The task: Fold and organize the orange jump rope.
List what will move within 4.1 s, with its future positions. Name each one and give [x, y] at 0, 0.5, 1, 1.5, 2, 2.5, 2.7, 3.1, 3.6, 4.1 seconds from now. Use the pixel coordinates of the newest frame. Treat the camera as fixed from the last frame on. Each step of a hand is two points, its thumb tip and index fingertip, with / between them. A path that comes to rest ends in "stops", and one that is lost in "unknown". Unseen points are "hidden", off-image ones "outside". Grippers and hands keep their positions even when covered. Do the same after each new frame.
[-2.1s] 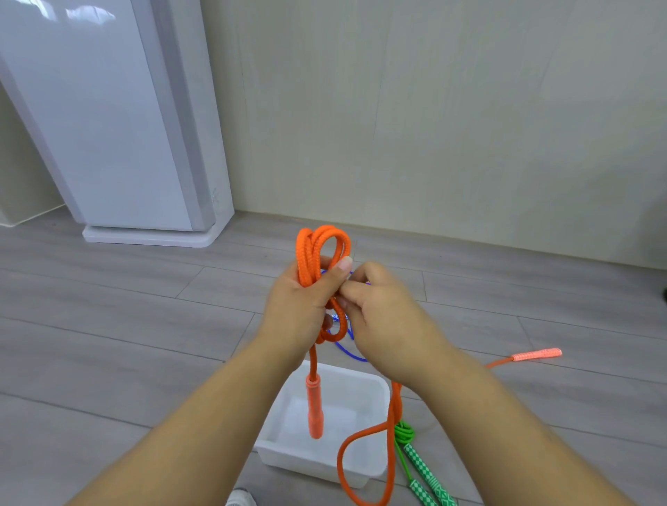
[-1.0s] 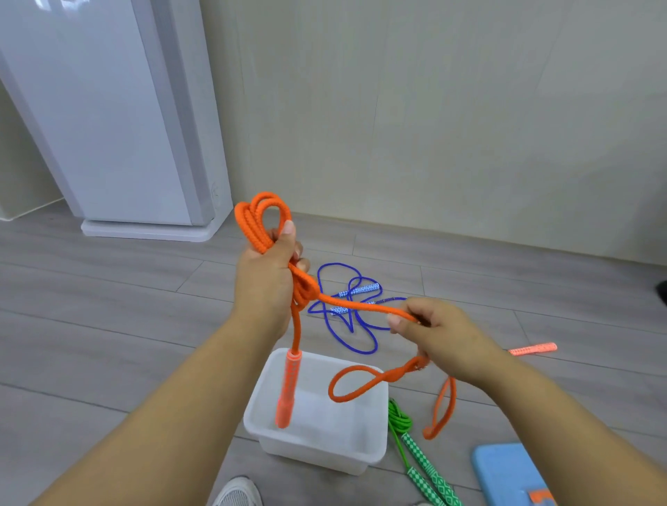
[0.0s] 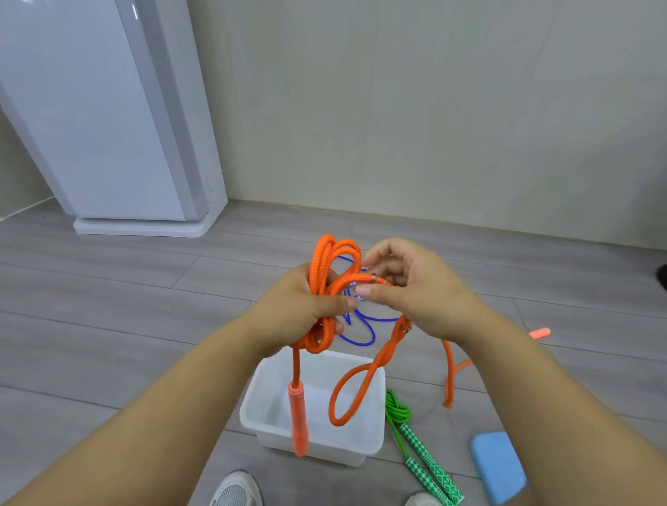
orange jump rope: [328, 292] [295, 264] [300, 279] [319, 293] [334, 284] [316, 286] [296, 280] [279, 281] [276, 292] [289, 280]
left hand: [357, 302]/[349, 294] [326, 255]/[310, 261] [332, 263]/[317, 276] [349, 267]/[341, 289] [354, 254]/[349, 283] [321, 251]/[330, 262] [299, 234]/[298, 250] [300, 258]/[290, 275] [297, 279]/[288, 290] [310, 247]/[299, 264]
right hand: [355, 290]/[359, 270] [398, 292]/[407, 288] [375, 300]/[381, 315] [385, 285]/[386, 310] [353, 272]/[353, 299] [335, 305]/[333, 271] [358, 306]/[348, 317] [433, 308]/[445, 327] [464, 314]/[472, 329] [339, 383]/[339, 337]

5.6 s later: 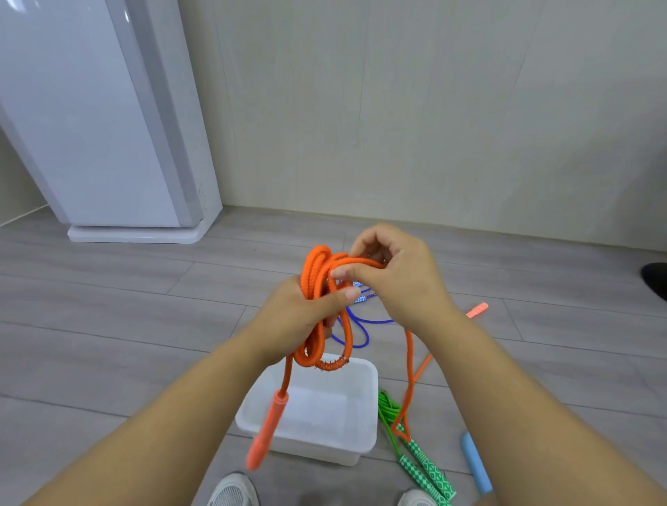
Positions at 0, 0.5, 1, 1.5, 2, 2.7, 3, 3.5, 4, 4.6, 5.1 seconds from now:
orange jump rope: [323, 297] [311, 297] [285, 272] [311, 273] [288, 272] [251, 260] [298, 281] [316, 300] [280, 282] [314, 280] [303, 275]
left hand: [359, 292]/[342, 308] [330, 306]/[336, 295] [303, 245]/[302, 264] [334, 245]/[324, 265] [295, 237]/[301, 247] [273, 244]/[232, 211] [324, 260]/[302, 247] [336, 307]/[333, 304] [302, 282]/[307, 278] [334, 269]/[337, 262] [319, 261]/[331, 257]
right hand: [331, 273]/[350, 260] [359, 276]/[365, 264] [387, 263]/[387, 263] [335, 270]/[315, 271] [337, 285]/[330, 283] [368, 331]/[373, 348] [346, 278]/[339, 291] [338, 266]/[344, 265] [409, 265]/[414, 266] [336, 274]/[321, 276] [338, 290]/[336, 295]

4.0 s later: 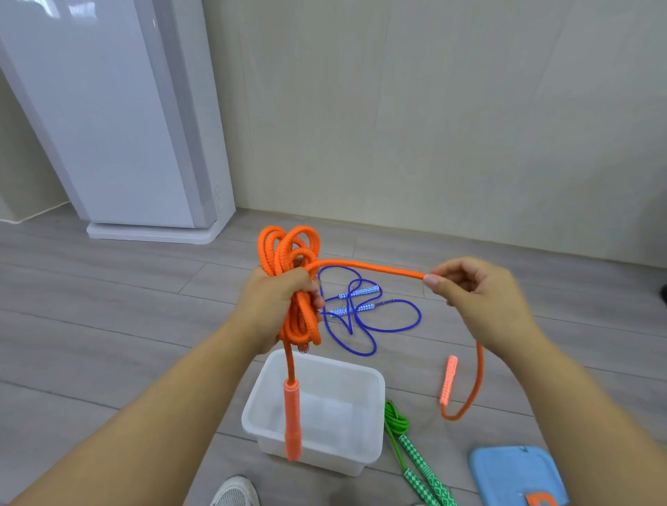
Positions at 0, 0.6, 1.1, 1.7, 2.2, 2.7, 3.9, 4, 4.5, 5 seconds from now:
orange jump rope: [295, 287] [328, 287] [318, 282] [285, 263] [307, 278] [325, 293] [291, 280] [302, 280] [325, 283] [319, 277]
left hand: [317, 288]/[322, 284] [349, 277]/[352, 270] [334, 268]/[346, 265] [297, 243]/[294, 245] [331, 280]/[310, 246] [341, 288]/[345, 282] [327, 276]/[313, 273] [329, 276]/[326, 268] [341, 285]/[345, 264] [332, 270]/[342, 265]
right hand: [424, 276]/[429, 277] [350, 282]/[335, 283] [352, 298]/[350, 302] [392, 329]/[401, 355] [374, 298]/[366, 305] [354, 267]/[353, 274] [426, 277]/[424, 277] [396, 283]/[394, 283] [337, 285]/[339, 300] [352, 295]/[355, 318]

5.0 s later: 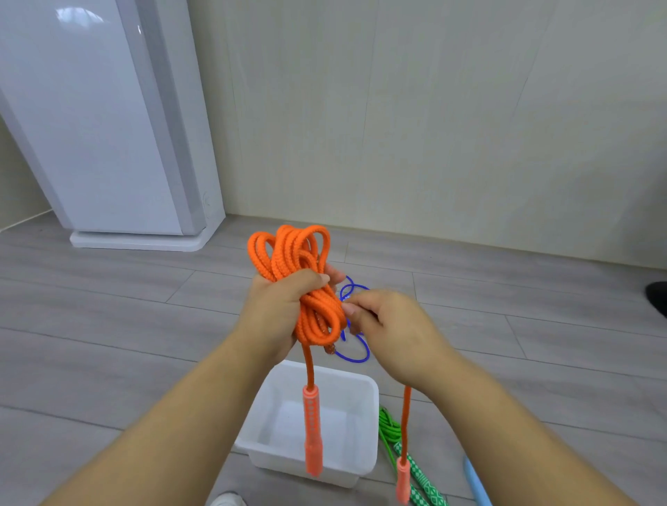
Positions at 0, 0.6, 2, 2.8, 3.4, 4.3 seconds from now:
orange jump rope: [307, 286] [270, 272] [335, 345] [352, 342] [325, 307] [302, 306]
left hand: [321, 279]/[332, 273] [282, 266]/[269, 228] [344, 374]/[345, 345] [353, 380]/[356, 334] [332, 312]/[350, 294] [316, 284]/[312, 283]
right hand: [342, 304]/[346, 328] [387, 343]/[392, 357] [347, 293]/[348, 301] [379, 320]/[368, 310] [356, 305]/[356, 313] [376, 319]/[381, 334]

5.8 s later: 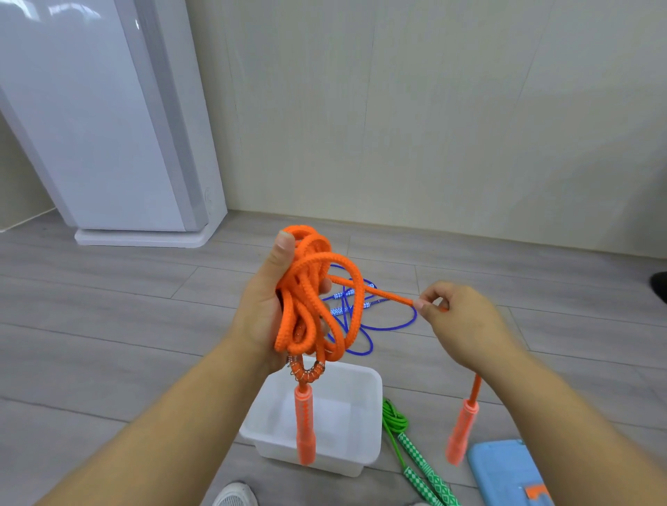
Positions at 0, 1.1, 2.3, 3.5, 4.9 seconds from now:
orange jump rope: [310, 298] [324, 306] [346, 334] [312, 308] [305, 297]
left hand: [303, 236]/[333, 262] [362, 283]/[337, 270] [366, 345]/[375, 299] [335, 307]/[329, 285] [326, 273]/[314, 277]
right hand: [415, 297]/[420, 310] [354, 282]/[352, 325] [367, 298]/[376, 294] [411, 291]/[407, 305] [370, 314]/[360, 327]

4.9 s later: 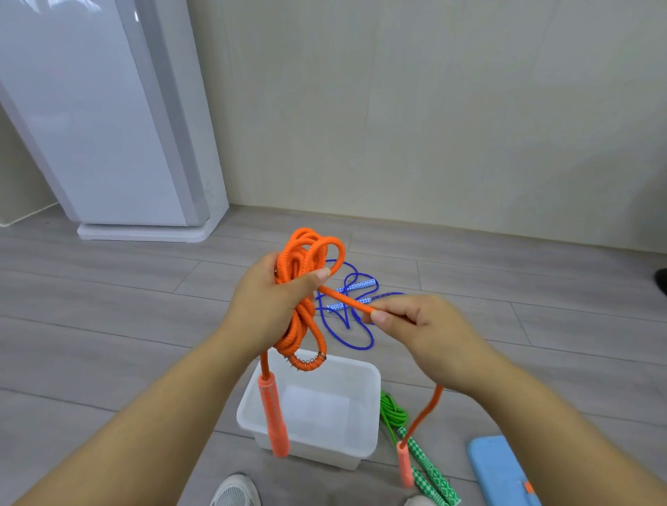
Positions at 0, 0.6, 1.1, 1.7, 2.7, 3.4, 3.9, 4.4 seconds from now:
orange jump rope: [302, 292] [330, 325] [328, 327] [359, 320] [323, 291] [362, 332] [331, 291] [321, 286]
left hand: [324, 268]/[312, 272] [345, 334]/[359, 315] [357, 339]/[352, 309] [372, 347]/[359, 284] [346, 293]/[341, 283] [367, 369]/[363, 300] [351, 288]/[352, 275] [344, 280]/[321, 260]
right hand: [368, 309]/[357, 322] [356, 299]/[344, 308] [347, 313]/[347, 308] [359, 288]/[378, 298] [363, 311]/[365, 324] [373, 301]/[379, 295] [359, 301]/[371, 327] [370, 305]/[380, 334]

